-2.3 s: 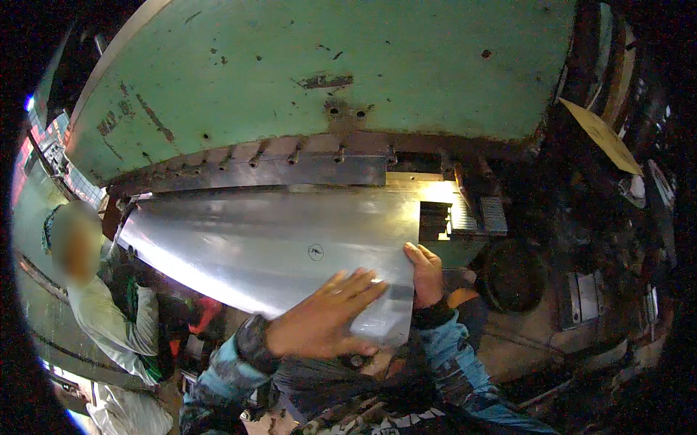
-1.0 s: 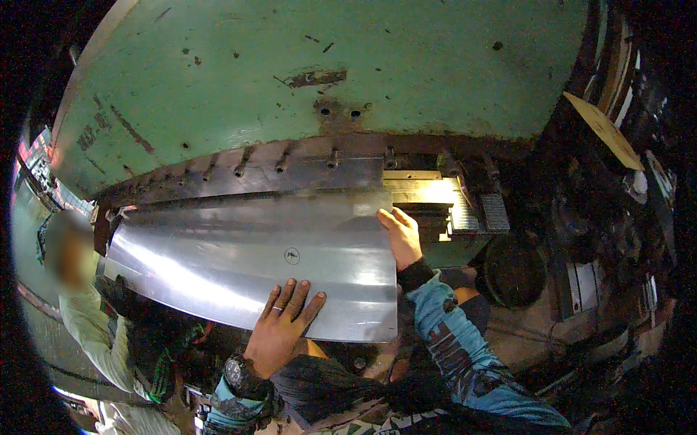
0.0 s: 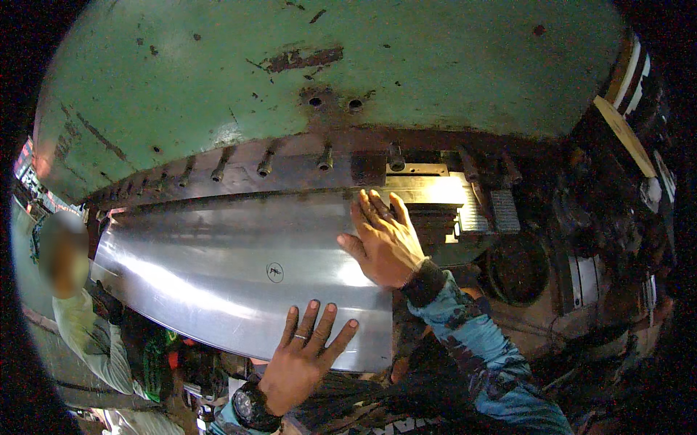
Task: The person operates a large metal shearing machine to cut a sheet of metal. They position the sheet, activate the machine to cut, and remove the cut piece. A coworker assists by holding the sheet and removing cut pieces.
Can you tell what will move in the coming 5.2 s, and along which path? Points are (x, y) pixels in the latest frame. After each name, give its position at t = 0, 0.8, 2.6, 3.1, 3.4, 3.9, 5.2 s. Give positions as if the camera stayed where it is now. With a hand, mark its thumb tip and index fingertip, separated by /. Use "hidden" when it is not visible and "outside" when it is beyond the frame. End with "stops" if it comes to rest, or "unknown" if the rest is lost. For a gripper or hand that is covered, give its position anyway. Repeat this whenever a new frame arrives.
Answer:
left hand: (326, 353)/(355, 323) (318, 357)/(356, 326) (315, 376)/(360, 331) (311, 379)/(360, 328) (308, 379)/(357, 328) (307, 379)/(357, 328) (304, 375)/(354, 329)
right hand: (343, 236)/(359, 200) (384, 238)/(393, 221) (517, 240)/(514, 237) (517, 220)/(506, 226) (517, 218)/(508, 234) (517, 219)/(505, 231) (512, 223)/(507, 219)

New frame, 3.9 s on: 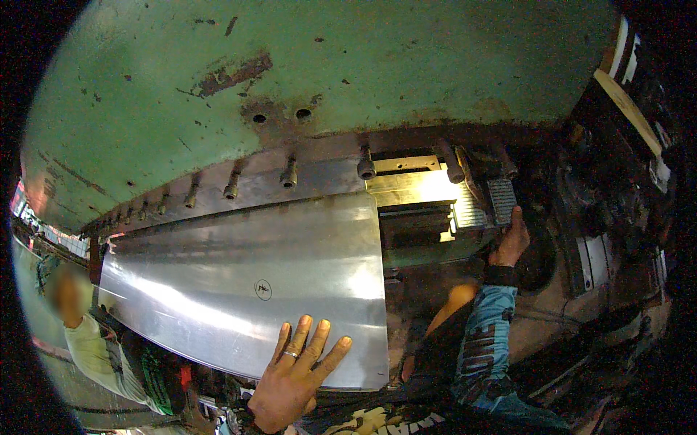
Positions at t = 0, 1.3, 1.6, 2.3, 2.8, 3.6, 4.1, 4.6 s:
long metal sheet with circled mark: (246, 286) (248, 285) (248, 285) (248, 285) (233, 295) (211, 288) stops
left hand: (305, 392)/(349, 341) (301, 390)/(346, 342) (301, 389)/(345, 342) (304, 392)/(345, 342) (321, 380)/(354, 335) (350, 348)/(365, 316) stops
right hand: (519, 207)/(507, 220) (514, 211)/(509, 207) (514, 209)/(506, 207) (517, 208)/(507, 210) (511, 203)/(503, 207) (469, 177)/(466, 184) stops

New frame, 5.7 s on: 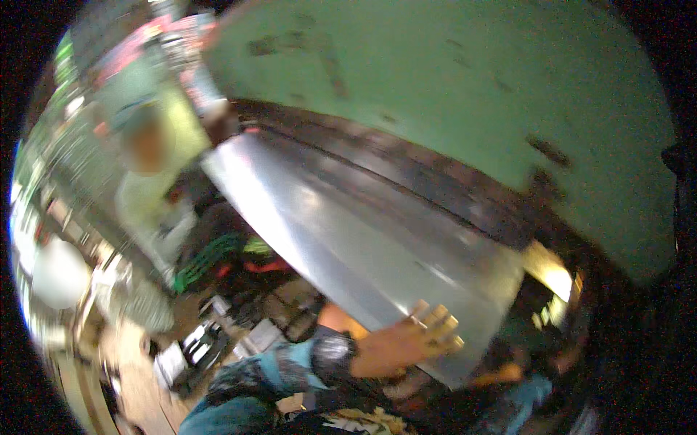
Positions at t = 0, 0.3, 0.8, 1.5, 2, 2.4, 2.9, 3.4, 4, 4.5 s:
long metal sheet with circled mark: (365, 241) (392, 253) (395, 251) (392, 249) (388, 242) (392, 239) (403, 214) (408, 212) (383, 211) (348, 215)
left hand: (406, 358)/(459, 338) (393, 359)/(452, 338) (399, 342)/(452, 328) (352, 309)/(365, 294) (356, 283)/(388, 249) (369, 285)/(384, 247) (398, 232)/(427, 186) (411, 227)/(420, 187) (401, 238)/(416, 210) (398, 254)/(412, 240)
right hand: (577, 318)/(571, 319) (579, 329)/(570, 335) (581, 325)/(568, 331) (579, 324)/(569, 331) (581, 322)/(570, 329) (580, 324)/(569, 333) (582, 324)/(570, 330) (582, 324)/(568, 332) (560, 321)/(560, 322) (559, 316)/(562, 323)

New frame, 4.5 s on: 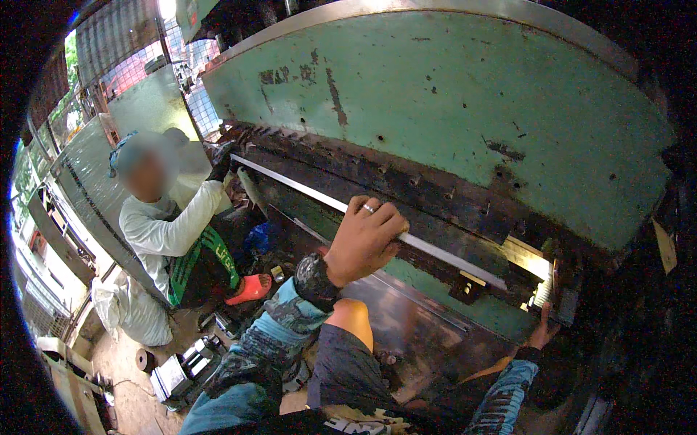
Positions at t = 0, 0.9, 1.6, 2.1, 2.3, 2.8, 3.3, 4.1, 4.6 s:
long metal sheet with circled mark: (354, 212) (374, 233) (368, 248) (360, 267) (359, 272) (360, 284) (360, 291) (338, 288) (334, 292)
left hand: (394, 243)/(405, 229) (377, 285)/(384, 273) (382, 324)/(396, 321) (375, 359)/(386, 350) (370, 362)/(380, 355) (358, 369)/(366, 365) (358, 377)/(371, 370) (367, 382)/(381, 371) (367, 373)/(376, 362)
right hand: (547, 307)/(553, 316) (544, 306)/(556, 317) (546, 305)/(557, 313) (549, 328)/(549, 327) (509, 331)/(494, 325) (464, 335)/(459, 334) (465, 341)/(461, 347) (470, 345)/(467, 350) (466, 357)/(461, 352)

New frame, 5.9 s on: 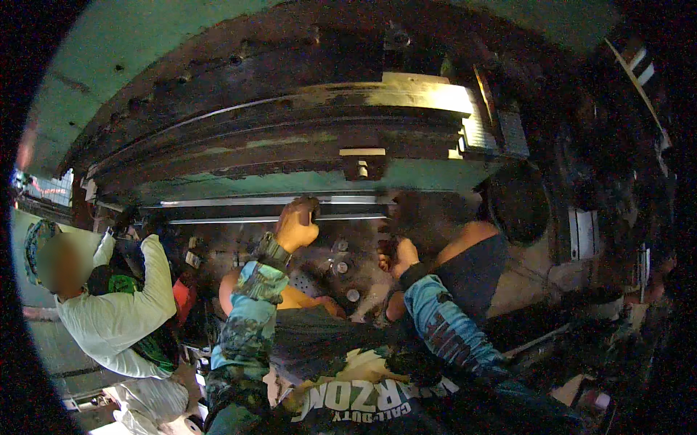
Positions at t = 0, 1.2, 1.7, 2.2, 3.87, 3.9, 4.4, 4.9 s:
long metal sheet with circled mark: (272, 248) (277, 246) (278, 241) (276, 242) (217, 250) (217, 250) hidden hidden
long plain metal sheet: (327, 199) (313, 205) (324, 199) (307, 204) (252, 185) (250, 182) (240, 198) (260, 220)
left hand: (312, 224)/(316, 212) (336, 246)/(325, 215) (334, 243)/(325, 208) (339, 244)/(332, 212) (289, 210)/(297, 204) (286, 210)/(301, 201) (252, 264)/(268, 255) (224, 288)/(231, 273)
right hand: (396, 234)/(383, 241) (404, 209)/(401, 191) (454, 198)/(474, 185) (463, 209)/(464, 197) (519, 164)/(528, 159) (523, 161)/(530, 154) (478, 116)/(480, 117) (426, 145)/(418, 124)

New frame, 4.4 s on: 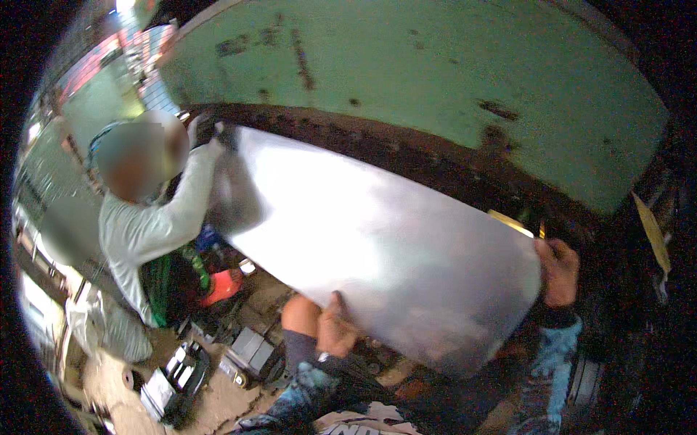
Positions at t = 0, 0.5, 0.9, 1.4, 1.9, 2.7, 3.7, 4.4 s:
long plain metal sheet: (365, 239) (370, 262) (346, 241) (358, 234) (357, 233) (349, 231) (324, 222) (353, 231)
left hand: (330, 292)/(344, 293) (302, 296)/(311, 289) (302, 278)/(307, 271) (360, 301)/(366, 288) (384, 306)/(376, 293) (404, 318)/(393, 300) (421, 321)/(415, 306) (406, 324)/(403, 318)
right hand: (538, 248)/(538, 250) (500, 259)/(498, 245) (487, 249)/(474, 243) (458, 242)/(454, 238) (444, 227)/(466, 213) (478, 246)/(466, 250) (461, 246)/(456, 243) (453, 243)/(448, 240)

